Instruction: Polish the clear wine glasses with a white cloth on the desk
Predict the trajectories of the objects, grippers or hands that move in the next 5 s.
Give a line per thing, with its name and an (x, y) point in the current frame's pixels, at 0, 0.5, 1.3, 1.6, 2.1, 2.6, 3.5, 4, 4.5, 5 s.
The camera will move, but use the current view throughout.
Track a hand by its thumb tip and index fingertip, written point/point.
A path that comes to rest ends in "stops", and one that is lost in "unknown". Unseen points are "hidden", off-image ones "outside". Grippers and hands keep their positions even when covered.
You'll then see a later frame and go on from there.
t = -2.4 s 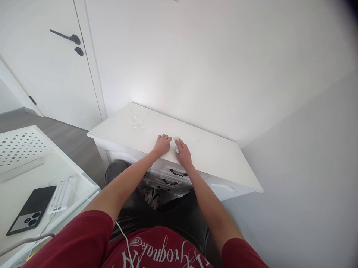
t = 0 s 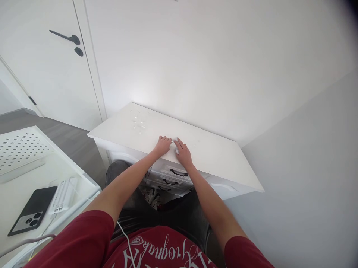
left hand: (168, 143)/(170, 144) (170, 143)/(170, 144) (170, 143)/(169, 144) (170, 142)/(169, 142) (169, 142)/(170, 144) (175, 148)/(174, 144) stops

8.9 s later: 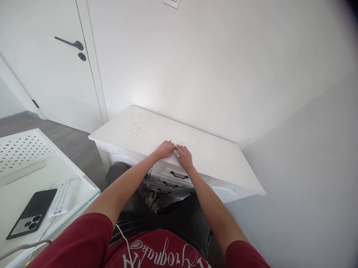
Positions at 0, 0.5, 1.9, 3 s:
left hand: (173, 150)/(175, 151) (175, 146)/(174, 146) (174, 147)/(175, 138) (175, 149)/(174, 149)
right hand: (180, 153)/(175, 150) (178, 153)/(173, 155) (178, 159)/(172, 158) (177, 155)/(173, 151)

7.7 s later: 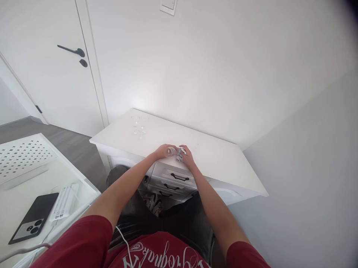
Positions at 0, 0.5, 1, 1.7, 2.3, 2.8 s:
clear wine glass: hidden (175, 152) (175, 151) (174, 151) (175, 145) (177, 142)
right hand: (182, 151)/(180, 147) (183, 151)/(181, 148) (184, 152)/(181, 148) (183, 154)/(180, 150) (176, 157)/(170, 153) (175, 157)/(172, 151)

